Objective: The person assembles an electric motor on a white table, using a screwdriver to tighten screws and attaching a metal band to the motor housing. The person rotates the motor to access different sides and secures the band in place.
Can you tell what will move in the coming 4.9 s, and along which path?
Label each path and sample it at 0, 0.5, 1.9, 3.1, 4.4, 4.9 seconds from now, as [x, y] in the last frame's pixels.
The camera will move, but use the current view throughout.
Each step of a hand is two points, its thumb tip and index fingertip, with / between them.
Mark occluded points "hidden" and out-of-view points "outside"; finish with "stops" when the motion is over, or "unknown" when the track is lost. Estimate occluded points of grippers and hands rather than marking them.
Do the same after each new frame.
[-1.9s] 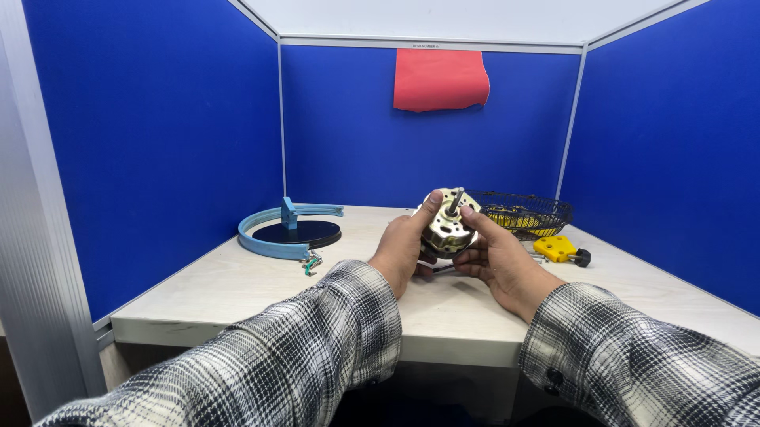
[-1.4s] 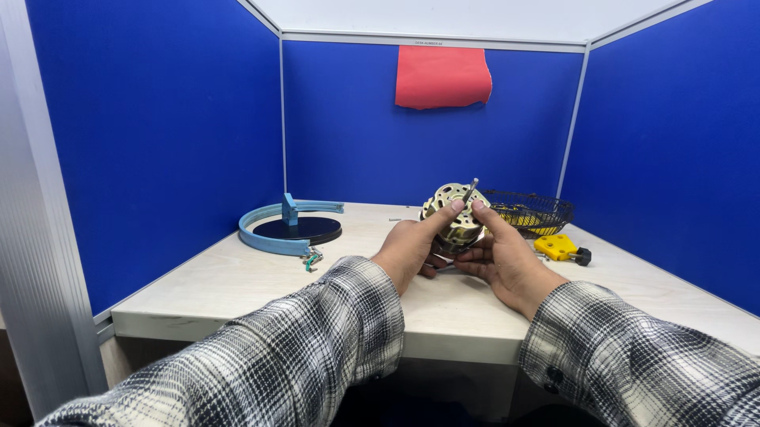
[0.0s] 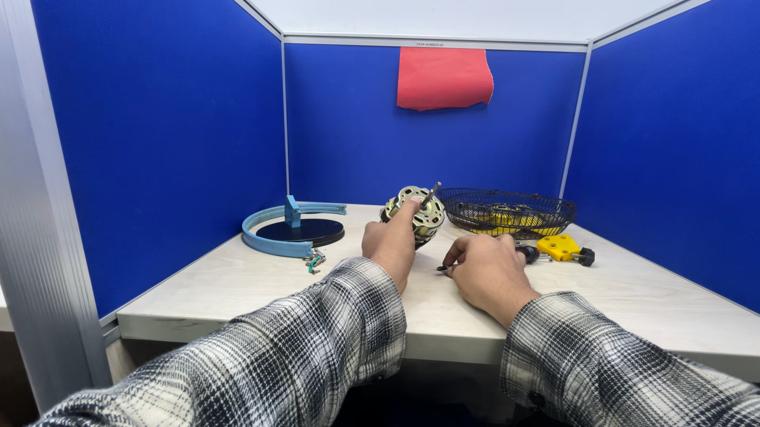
metal electric motor: [416, 216] [414, 216] [418, 219] [411, 218] [430, 231] [440, 230]
red and black screwdriver: [522, 254] [530, 263] [461, 266] stops
small silver bolt: hidden hidden [567, 278] hidden [487, 250] [469, 229]
left hand: [417, 200]/[391, 229] [415, 201]/[392, 229] [424, 206]/[396, 231] [417, 205]/[390, 232] [449, 244]/[406, 229] [478, 255]/[416, 229]
right hand: [448, 273]/[448, 270] [449, 271]/[449, 267] [452, 273]/[465, 263] [534, 265]/[531, 266] [483, 237]/[501, 251] [474, 233]/[469, 225]

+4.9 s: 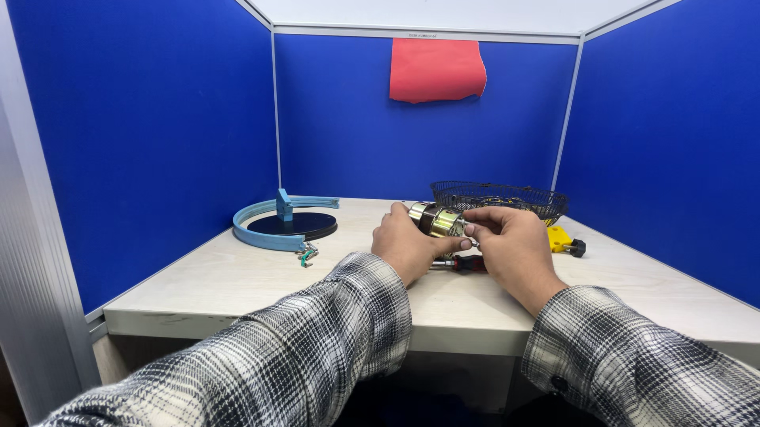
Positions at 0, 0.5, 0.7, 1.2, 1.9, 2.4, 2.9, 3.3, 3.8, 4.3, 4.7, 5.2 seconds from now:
small silver bolt: [465, 222] [449, 223] stops
left hand: [473, 248]/[411, 222] [454, 223]/[414, 178] [448, 221]/[452, 214] [445, 215]/[446, 216] stops
right hand: [470, 226]/[465, 218] [456, 228]/[456, 227] [456, 224]/[449, 227] [455, 227]/[456, 230] [453, 226]/[455, 229] [462, 220]/[455, 229] [457, 224]/[458, 227] [461, 219]/[456, 227] [456, 227]/[458, 232] stops

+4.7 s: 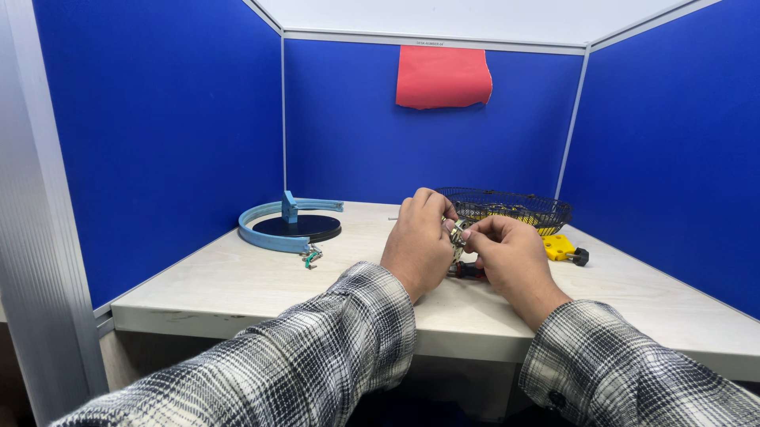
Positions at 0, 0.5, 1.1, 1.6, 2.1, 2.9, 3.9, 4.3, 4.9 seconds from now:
small silver bolt: [462, 231] [460, 230] [460, 228] [461, 231] [457, 230] [461, 228] [457, 220] [455, 222] [446, 221]
left hand: [448, 220]/[449, 220] [447, 220]/[449, 221] [446, 220]/[449, 219] [446, 219]/[448, 220] [446, 218]/[447, 219] [445, 219]/[444, 220] [420, 210]/[421, 213] [426, 210]/[427, 219] [426, 212]/[429, 221]

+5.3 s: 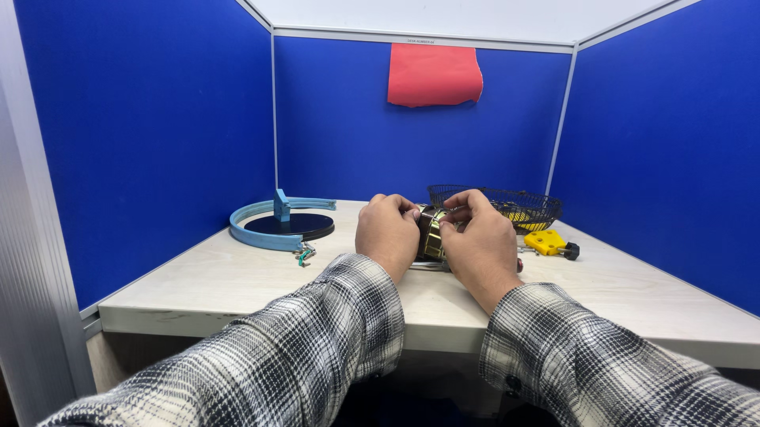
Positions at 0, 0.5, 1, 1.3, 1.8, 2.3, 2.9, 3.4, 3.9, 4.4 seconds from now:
right hand: [446, 226]/[450, 210] [444, 224]/[443, 217] stops

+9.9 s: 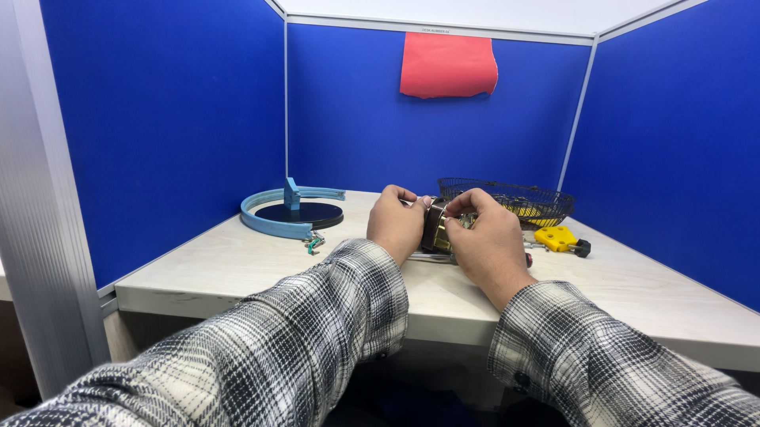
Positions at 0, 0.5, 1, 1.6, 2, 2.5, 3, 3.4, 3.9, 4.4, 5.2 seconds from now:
right hand: [450, 221]/[452, 215] [449, 222]/[452, 214] [449, 223]/[451, 216] [450, 222]/[452, 215] [448, 222]/[451, 214] [449, 224]/[451, 214] [451, 223]/[453, 215] [452, 223]/[454, 216] [450, 224]/[452, 218] [448, 225]/[451, 218] [448, 219]/[464, 197]

